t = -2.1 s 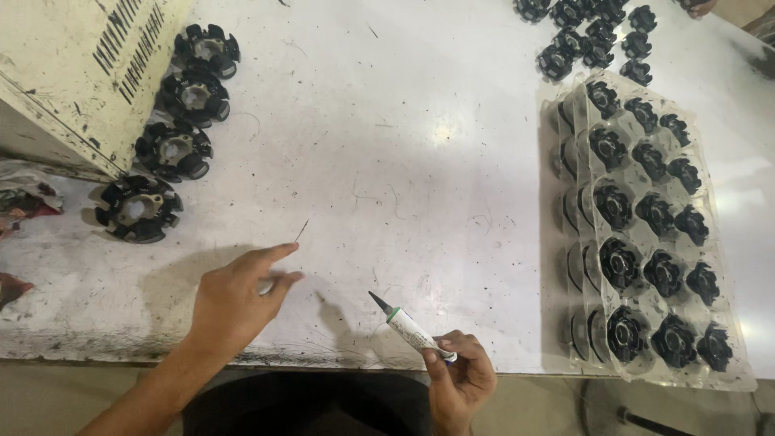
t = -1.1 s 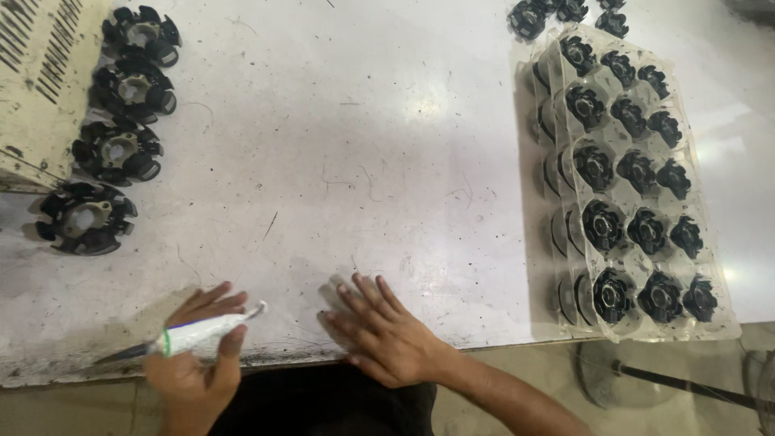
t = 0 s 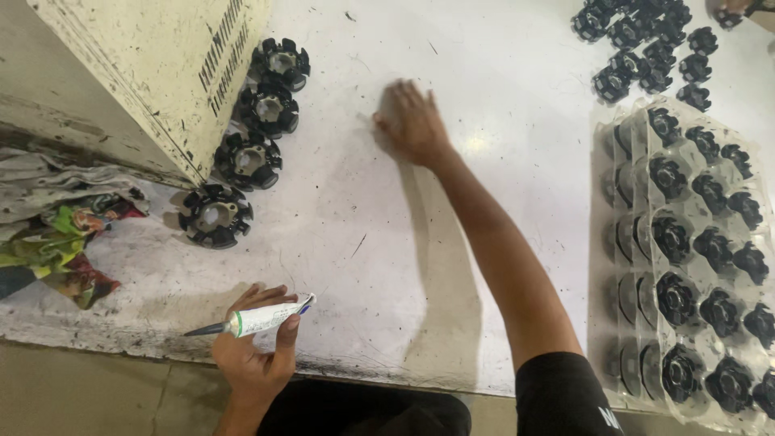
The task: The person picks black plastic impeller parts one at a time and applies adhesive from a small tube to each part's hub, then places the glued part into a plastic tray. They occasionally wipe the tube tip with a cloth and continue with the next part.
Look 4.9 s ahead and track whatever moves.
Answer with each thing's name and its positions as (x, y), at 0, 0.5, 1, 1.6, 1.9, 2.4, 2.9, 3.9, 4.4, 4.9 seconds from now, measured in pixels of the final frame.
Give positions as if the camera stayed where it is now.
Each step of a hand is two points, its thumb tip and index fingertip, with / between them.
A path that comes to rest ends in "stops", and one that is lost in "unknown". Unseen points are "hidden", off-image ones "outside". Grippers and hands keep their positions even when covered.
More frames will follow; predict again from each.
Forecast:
white adhesive tube with black nozzle: (262, 319) (253, 323) (260, 334) (271, 288) (246, 293) (223, 287) (342, 324) (382, 328) (384, 332) (393, 326)
left hand: (295, 309)/(287, 302) (291, 311)/(287, 307) (294, 312)/(283, 304) (295, 298)/(290, 299) (280, 304)/(282, 308) (272, 286)/(261, 298) (350, 334)/(352, 318) (362, 341)/(370, 311) (368, 339)/(377, 313) (377, 336)/(382, 314)
right hand: (372, 117)/(392, 81) (502, 267)/(532, 221) (525, 155)/(559, 127) (426, 340)/(425, 308) (448, 356)/(451, 337) (443, 372)/(450, 357) (388, 375)/(406, 343) (389, 340)/(401, 314) (395, 344)/(403, 314) (399, 334)/(409, 308)

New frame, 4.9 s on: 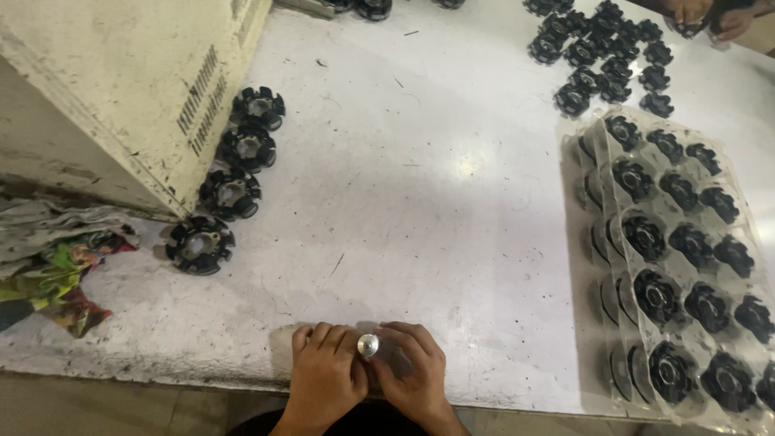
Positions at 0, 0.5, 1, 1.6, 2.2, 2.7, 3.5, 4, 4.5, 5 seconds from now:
white adhesive tube with black nozzle: (368, 346) (375, 339) (374, 340) (373, 341) (372, 340) (367, 355) (428, 345) (552, 377) stops
left hand: (355, 358)/(358, 337) (355, 356)/(359, 331) (354, 360)/(358, 331) (354, 361)/(358, 330) (359, 369)/(359, 339) (359, 380)/(360, 351) (386, 377)/(382, 351) (470, 379)/(476, 367) (599, 265)/(609, 249) (632, 238)/(624, 218)
right hand: (374, 354)/(380, 329) (367, 353)/(380, 328) (362, 358)/(375, 328) (365, 356)/(377, 331) (364, 358)/(381, 334) (363, 371)/(377, 347) (426, 355)/(424, 328) (544, 383)/(553, 361) (540, 377)/(558, 365) (535, 377)/(556, 365)

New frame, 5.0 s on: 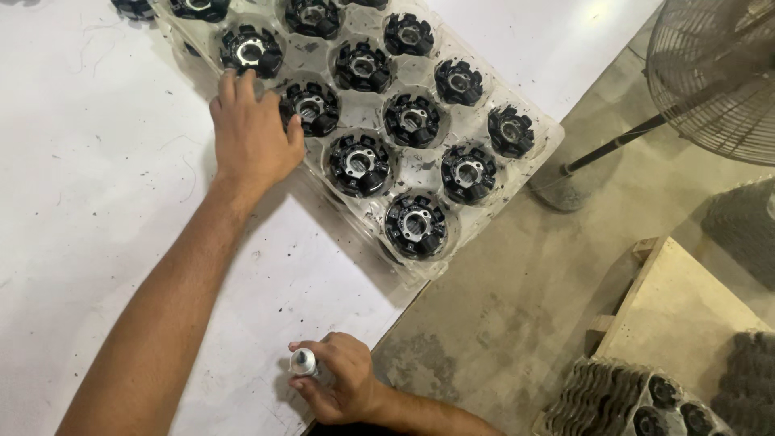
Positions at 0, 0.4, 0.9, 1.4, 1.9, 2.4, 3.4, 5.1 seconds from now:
white adhesive tube with black nozzle: (303, 362) (306, 369) (303, 369) (303, 372) (330, 357) (324, 364) outside outside
black round impeller part: (310, 109) (309, 108) (307, 107) (301, 110) (234, 178) outside outside outside
left hand: (293, 118)/(270, 103) (283, 129)/(269, 120) (296, 139)/(272, 122) (321, 137)/(264, 88) (263, 214)/(203, 157) outside/(80, 399) outside outside
right hand: (292, 379)/(298, 348) (294, 382)/(302, 352) (304, 362)/(299, 350) (294, 388)/(299, 354) (320, 373)/(328, 335) (323, 387)/(318, 344) outside outside

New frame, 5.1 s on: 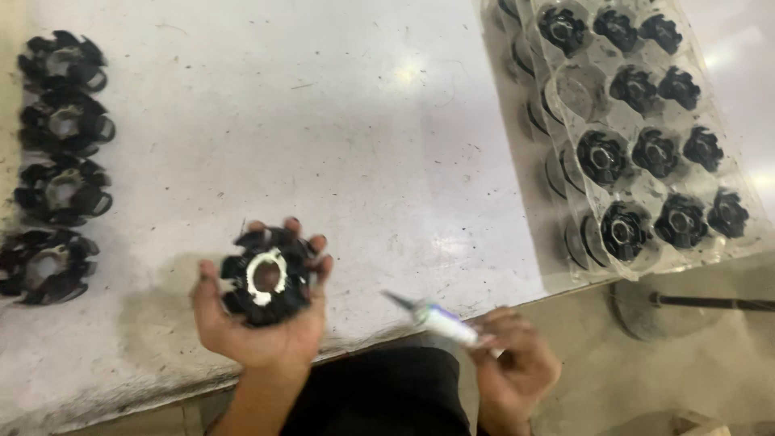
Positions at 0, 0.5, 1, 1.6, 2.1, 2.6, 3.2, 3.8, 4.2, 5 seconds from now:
white adhesive tube with black nozzle: (444, 323) (473, 257) (470, 254) (465, 259) (453, 261) (363, 258) (359, 315) (367, 317) (415, 313) (479, 252)
black round impeller part: (268, 276) (523, 62) (590, 106) (583, 84) stops
black round impeller part: (602, 156) (602, 156) (602, 156) (605, 144) (305, 122) (244, 209) (258, 269) (270, 273) (253, 241) (611, 147)
left hand: (202, 260)/(260, 220) (526, 6)/(536, 19) (625, 86)/(628, 81) (623, 167)/(619, 129) (273, 136)/(305, 98) (190, 212)/(234, 173) (197, 254)/(261, 212) (215, 254)/(276, 217) (182, 229)/(253, 183) (629, 106)/(630, 107)
right hand: (473, 337)/(485, 339) (490, 283)/(501, 282) (483, 276)/(499, 275) (481, 292)/(492, 284) (468, 283)/(486, 286) (384, 275)/(403, 282) (379, 326)/(403, 341) (394, 322)/(411, 337) (445, 323)/(468, 340) (485, 274)/(501, 276)

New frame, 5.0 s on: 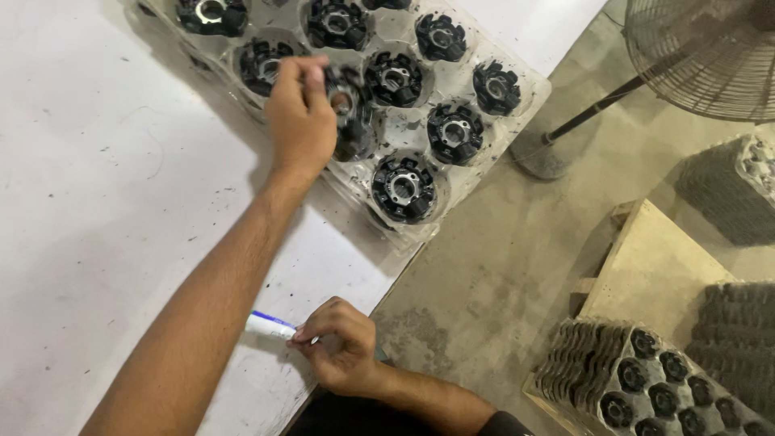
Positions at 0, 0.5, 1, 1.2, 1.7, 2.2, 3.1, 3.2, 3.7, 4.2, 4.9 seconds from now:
white adhesive tube with black nozzle: (271, 326) (267, 333) (268, 328) (277, 324) (281, 309) (233, 347) outside outside outside outside (176, 411)
black round impeller part: (343, 111) (365, 132) (340, 125) stops
black round impeller part: (394, 79) (394, 79) (397, 80) (399, 78) (277, 129) outside outside outside outside outside outside
left hand: (313, 69)/(323, 65) (369, 103)/(371, 82) (370, 83)/(379, 70) (389, 99)/(391, 79) (262, 142)/(265, 135) outside outside outside outside outside outside
right hand: (299, 335)/(305, 336) (299, 344)/(302, 346) (292, 342)/(303, 339) (296, 337)/(305, 336) (307, 323)/(318, 324) (263, 364)/(281, 354) outside outside outside outside (207, 409)/(214, 385)

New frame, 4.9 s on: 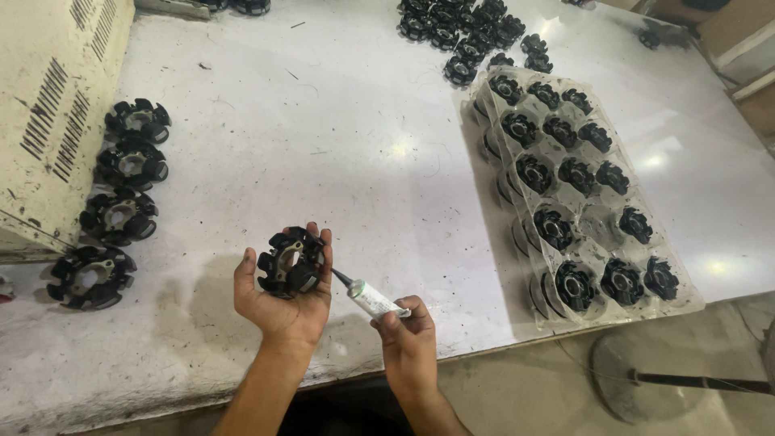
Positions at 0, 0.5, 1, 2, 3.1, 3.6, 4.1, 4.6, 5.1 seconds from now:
white adhesive tube with black nozzle: (373, 300) (367, 317) (366, 319) (557, 378) (417, 316) (210, 352) (81, 325) (41, 355) (64, 352)
black round impeller part: (292, 262) (303, 280) (302, 282) (512, 284) (590, 223) stops
stained multicoloured cloth rag: (5, 291) (5, 291) (5, 291) (5, 291) (5, 291) (5, 291) outside outside outside
left hand: (250, 252)/(291, 232) (261, 265)/(306, 244) (263, 266)/(307, 248) (522, 257)/(529, 262) (370, 264)/(382, 249) outside outside outside outside
right hand: (391, 313)/(400, 305) (379, 334)/(400, 334) (383, 333)/(398, 340) (563, 403)/(579, 409) (436, 329)/(451, 320) (236, 352)/(242, 334) (124, 319)/(126, 306) (92, 342)/(97, 330) (107, 342)/(113, 329)

